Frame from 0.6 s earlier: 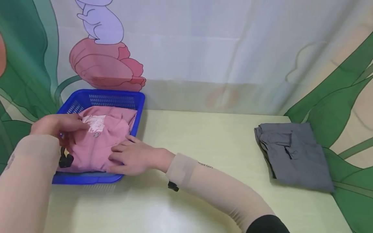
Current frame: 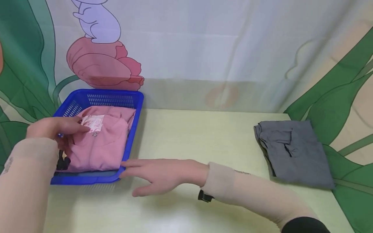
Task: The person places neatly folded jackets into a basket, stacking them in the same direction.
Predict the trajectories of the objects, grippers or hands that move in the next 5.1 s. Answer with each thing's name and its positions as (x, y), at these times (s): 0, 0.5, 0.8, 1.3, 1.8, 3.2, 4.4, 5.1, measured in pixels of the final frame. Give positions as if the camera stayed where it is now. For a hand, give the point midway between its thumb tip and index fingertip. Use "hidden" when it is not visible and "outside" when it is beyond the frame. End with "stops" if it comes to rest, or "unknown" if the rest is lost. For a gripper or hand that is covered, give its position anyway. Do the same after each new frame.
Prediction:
folded gray jacket: (294, 154) (294, 154) (294, 154) (294, 154) (292, 152) (268, 151) (226, 151) (216, 154)
right hand: (130, 177) (182, 180) (211, 162) (251, 136) (267, 142) (256, 140) (219, 139) (211, 141)

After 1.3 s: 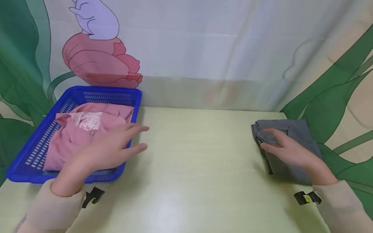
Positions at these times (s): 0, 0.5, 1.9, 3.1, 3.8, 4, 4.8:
folded gray jacket: (288, 150) (288, 150) (265, 149) (224, 150) (214, 153) stops
left hand: (149, 134) (177, 160) (183, 152) (180, 149) (178, 143) stops
right hand: (249, 135) (264, 140) (253, 138) (217, 137) (209, 139) (213, 139) (225, 136)

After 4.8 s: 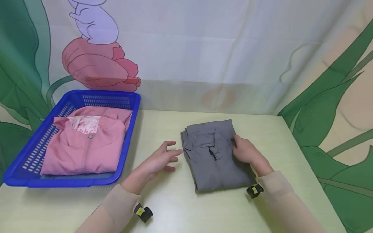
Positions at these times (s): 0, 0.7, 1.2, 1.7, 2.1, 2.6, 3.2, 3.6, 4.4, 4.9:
folded gray jacket: (214, 155) (207, 161) (207, 161) (208, 161) (208, 161) (208, 161) (204, 161) stops
right hand: (224, 138) (218, 138) (217, 140) (216, 141) (216, 141) (217, 141) (215, 142) stops

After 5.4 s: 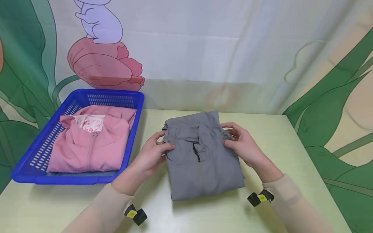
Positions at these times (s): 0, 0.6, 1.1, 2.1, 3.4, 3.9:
folded gray jacket: (201, 156) (188, 153) (175, 149) (149, 148) (130, 141) (114, 137)
left hand: (170, 137) (155, 134) (145, 128) (130, 126) (114, 116) (104, 113)
right hand: (214, 132) (203, 128) (191, 122) (164, 125) (154, 118) (143, 117)

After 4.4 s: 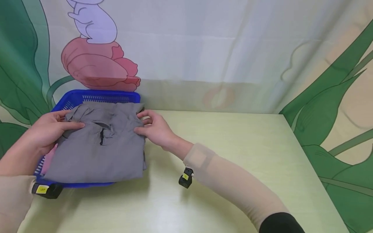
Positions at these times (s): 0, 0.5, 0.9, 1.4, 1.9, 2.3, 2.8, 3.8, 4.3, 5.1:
folded gray jacket: (100, 141) (86, 138) stops
left hand: (91, 117) (78, 112) (73, 114) (98, 130) (105, 148) (104, 151) (102, 149) (118, 146) (124, 153) (123, 159)
right hand: (137, 123) (131, 123) (128, 133) (122, 147) (119, 155) (117, 156) (117, 157) (119, 151) (120, 151) (127, 139)

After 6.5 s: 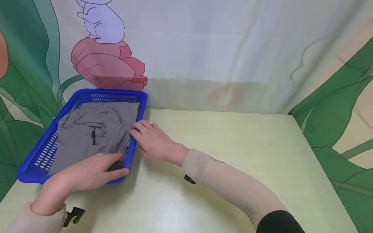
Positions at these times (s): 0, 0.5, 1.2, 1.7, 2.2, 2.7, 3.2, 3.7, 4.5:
folded gray jacket: (96, 137) (96, 137) (97, 138) (98, 138) (99, 138) (99, 138) (101, 139) stops
left hand: (131, 162) (130, 164) (104, 140) (104, 142) (104, 136) (104, 135) (105, 127) unknown
right hand: (136, 137) (136, 138) (135, 143) (132, 161) (131, 168) (127, 172) (125, 173) (124, 172) (122, 175)

